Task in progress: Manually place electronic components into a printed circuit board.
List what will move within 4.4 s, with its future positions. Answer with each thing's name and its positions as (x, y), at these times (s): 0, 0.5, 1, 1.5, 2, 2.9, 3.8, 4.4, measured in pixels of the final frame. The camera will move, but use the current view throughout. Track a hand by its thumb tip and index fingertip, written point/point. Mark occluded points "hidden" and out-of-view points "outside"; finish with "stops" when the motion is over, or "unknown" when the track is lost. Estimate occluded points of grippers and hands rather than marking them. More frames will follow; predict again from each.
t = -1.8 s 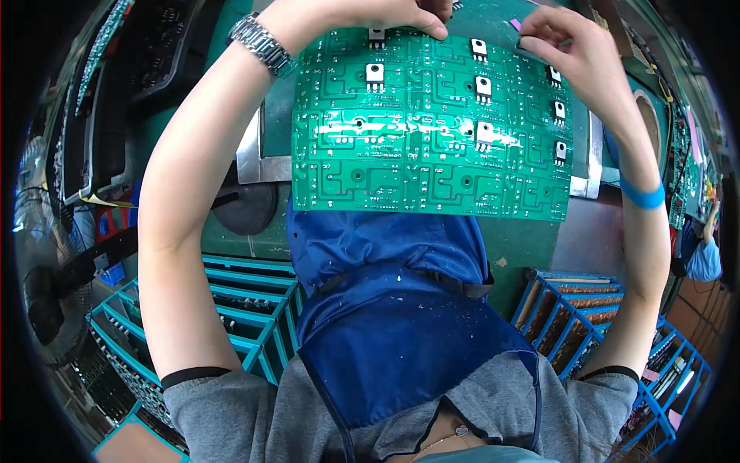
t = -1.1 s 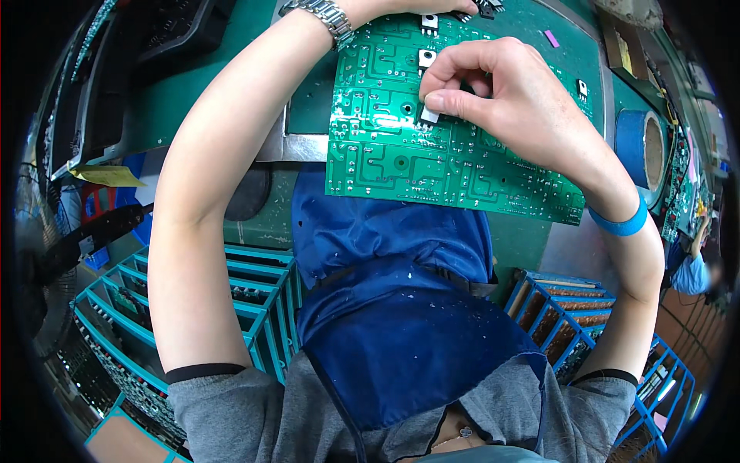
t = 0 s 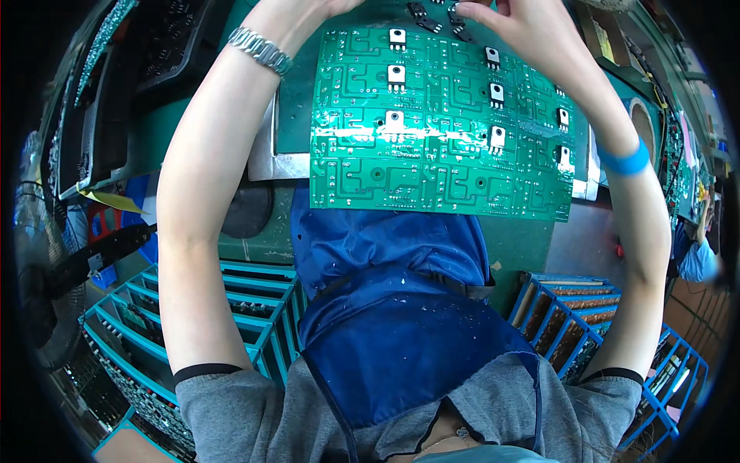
silver-backed transistor: hidden (379, 49) (384, 184) (393, 174) (391, 177) (413, 169) stops
silver-backed transistor: hidden hidden (577, 97) (588, 134) (577, 143) (502, 187) (493, 179) (492, 182)
left hand: outside (380, 34)/(390, 39) (378, 179)/(386, 161) (385, 166)/(388, 153) (386, 166)/(391, 152) (398, 207)/(406, 147) (409, 206)/(431, 158) (408, 212)/(428, 162)
right hand: (459, 19)/(469, 10) (486, 16)/(490, 16) (591, 102)/(578, 76) (588, 134)/(576, 112) (580, 143)/(567, 121) (502, 185)/(502, 171) (496, 182)/(509, 150) (467, 20)/(473, 3)

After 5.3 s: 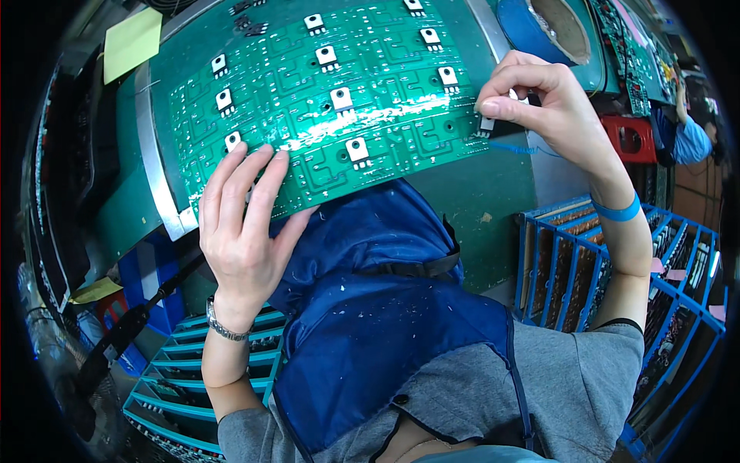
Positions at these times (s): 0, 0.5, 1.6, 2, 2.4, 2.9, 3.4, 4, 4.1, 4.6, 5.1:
green printed circuit board: (321, 97) (321, 97) (321, 97) (321, 97) (321, 97) (321, 97) (321, 97) (317, 103) (308, 105) (294, 106) (294, 106)
silver-backed transistor: (487, 122) (473, 125) (465, 124) stops
bunch of black and silver transistors: (249, 16) (249, 16) (249, 16) (249, 16) (249, 16) (249, 16) (249, 16) (249, 16) (249, 16) (276, 8) (281, 8)
left hand: (298, 205)/(284, 157) (293, 203)/(283, 156) (299, 205)/(283, 159) (314, 229)/(276, 164) (184, 203)/(149, 170) (185, 185)/(158, 153) (196, 180)/(174, 162) (203, 166)/(192, 154) (194, 157)/(180, 147) (265, 35)/outside (271, 7)/(264, 2)
right hand: (481, 109)/(482, 102) (467, 114)/(465, 104) (466, 132)/(474, 94) (467, 145)/(469, 114) (573, 238)/(586, 186) (679, 300)/(640, 322) (579, 74)/(569, 44) (465, 63)/(463, 53) (468, 48)/(471, 37) (305, 13)/outside (292, 21)/outside

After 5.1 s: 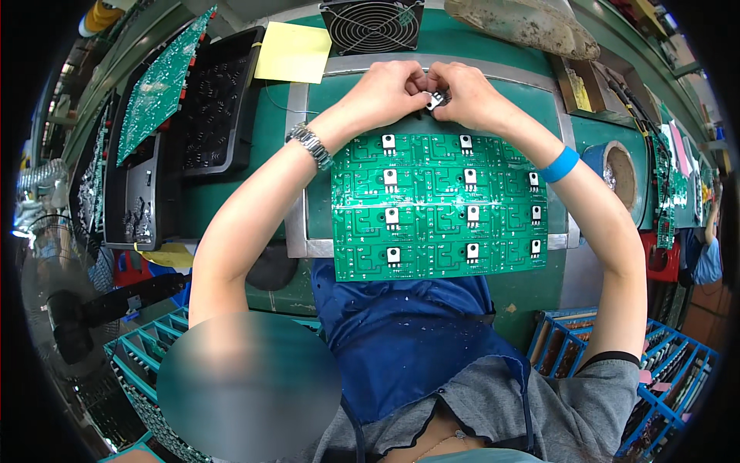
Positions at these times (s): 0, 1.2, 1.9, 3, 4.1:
bunch of black and silver transistors: (432, 100) (389, 94) hidden hidden hidden
left hand: (428, 98)/(420, 85) (388, 66)/(401, 84) (112, 176)/(121, 169) (256, 87)/(234, 72) (258, 86)/(241, 90)
right hand: (435, 113)/(433, 87) (436, 109)/(443, 100) (528, 136)/(516, 131) (533, 270)/(527, 257) (515, 251)/(522, 238)

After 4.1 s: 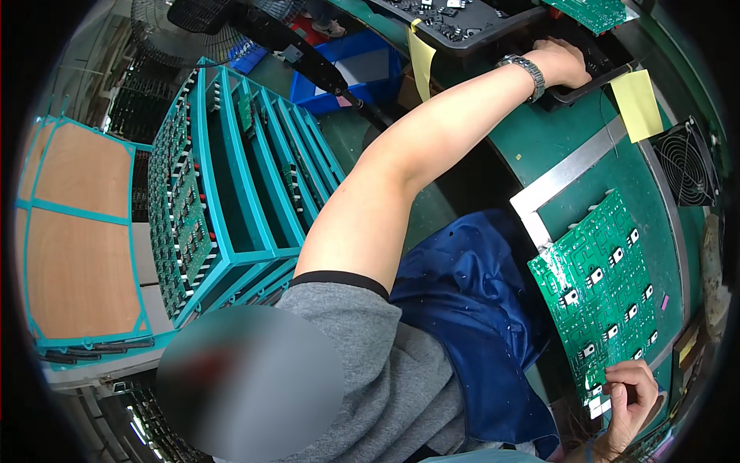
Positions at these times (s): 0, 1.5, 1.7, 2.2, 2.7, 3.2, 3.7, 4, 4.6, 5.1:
black transistor: hidden (658, 270) (660, 282) (661, 338) (652, 337) (651, 334) (651, 333) (649, 334) (650, 333) (654, 330)
black transistor: hidden hidden hidden (652, 211) (636, 195) (641, 191) (644, 184) (644, 186) (645, 190) (651, 203)
left hand: (585, 75)/(566, 57) (645, 246)/(658, 239) (640, 252)/(652, 247) (650, 228)/(656, 220) (645, 199)/(646, 194) (646, 200)/(651, 190) (658, 178)/(650, 186) (658, 181)/(649, 186) (658, 185)/(649, 190) (658, 202)/(656, 198)
right hand: (614, 382)/(611, 378) (647, 274)/(658, 273) (656, 287)/(661, 275) (659, 339)/(657, 333) (650, 336)/(654, 332) (651, 327)/(650, 326) (651, 325)/(649, 324) (650, 327)/(648, 326) (649, 327)/(650, 324) (661, 295)/(672, 289)

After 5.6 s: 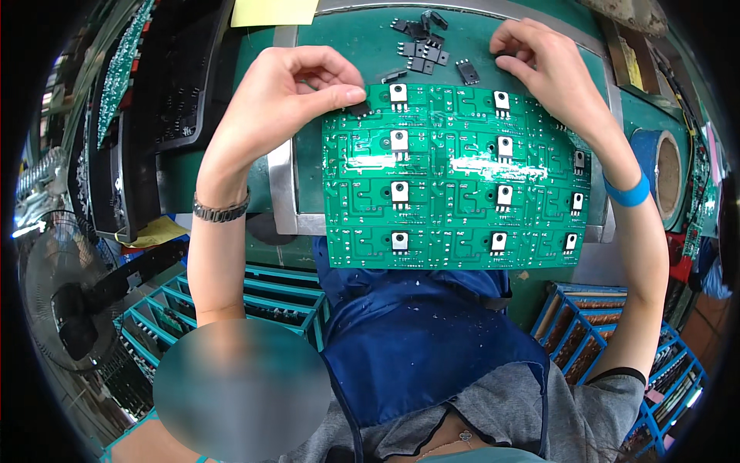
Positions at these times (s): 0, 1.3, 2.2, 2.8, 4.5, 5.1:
black transistor: (357, 106) (372, 92) stops
black transistor: (501, 53) (565, 105) (480, 101) stops
black transistor: hidden hidden (377, 42) (369, 45) (365, 142) (371, 144)
left hand: (360, 92)/(359, 84) (398, 69)/(383, 57) (362, 30)/(376, 22) (351, 24)/(367, 37) (364, 130)/(365, 118) (370, 134)/(373, 117)
right hand: (503, 61)/(502, 45) (570, 100)/(568, 89) (471, 87)/(477, 81) (472, 86)/(478, 80) (517, 108)/(514, 84) (523, 116)/(522, 96)

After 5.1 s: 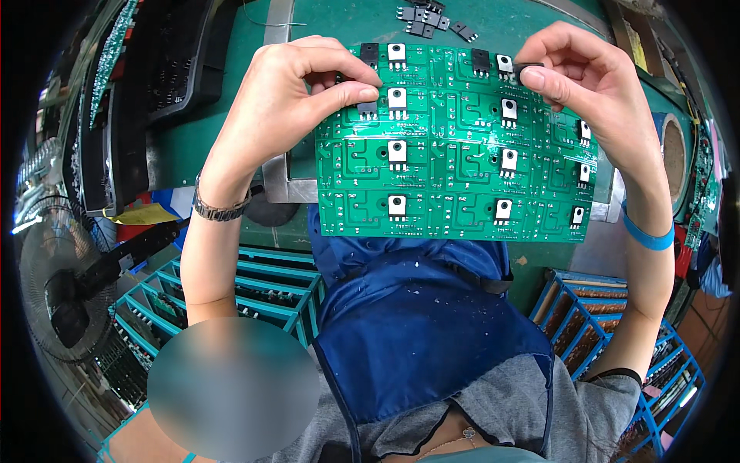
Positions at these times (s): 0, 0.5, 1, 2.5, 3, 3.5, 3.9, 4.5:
black transistor: (527, 72) (526, 93) (492, 113) (480, 113) (483, 105) stops
black transistor: hidden hidden (402, 12) (382, 11) (369, 118) (362, 160) stops
black transistor: hidden hidden hidden hidden hidden (496, 22) (514, 35) (517, 61)
left hand: (366, 97)/(369, 80) (375, 72)/(376, 31) (402, 25)/(392, 4) (371, 10)/(380, 5) (365, 106)/(369, 86) (354, 153)/(355, 138) (359, 147)/(366, 133) (361, 144)/(364, 130)
right hand: (526, 79)/(524, 61) (532, 88)/(535, 73) (486, 100)/(496, 91) (472, 104)/(486, 79) (465, 29)/(482, 19) (495, 19)/(493, 13) (513, 28)/(509, 28) (514, 50)/(510, 50)

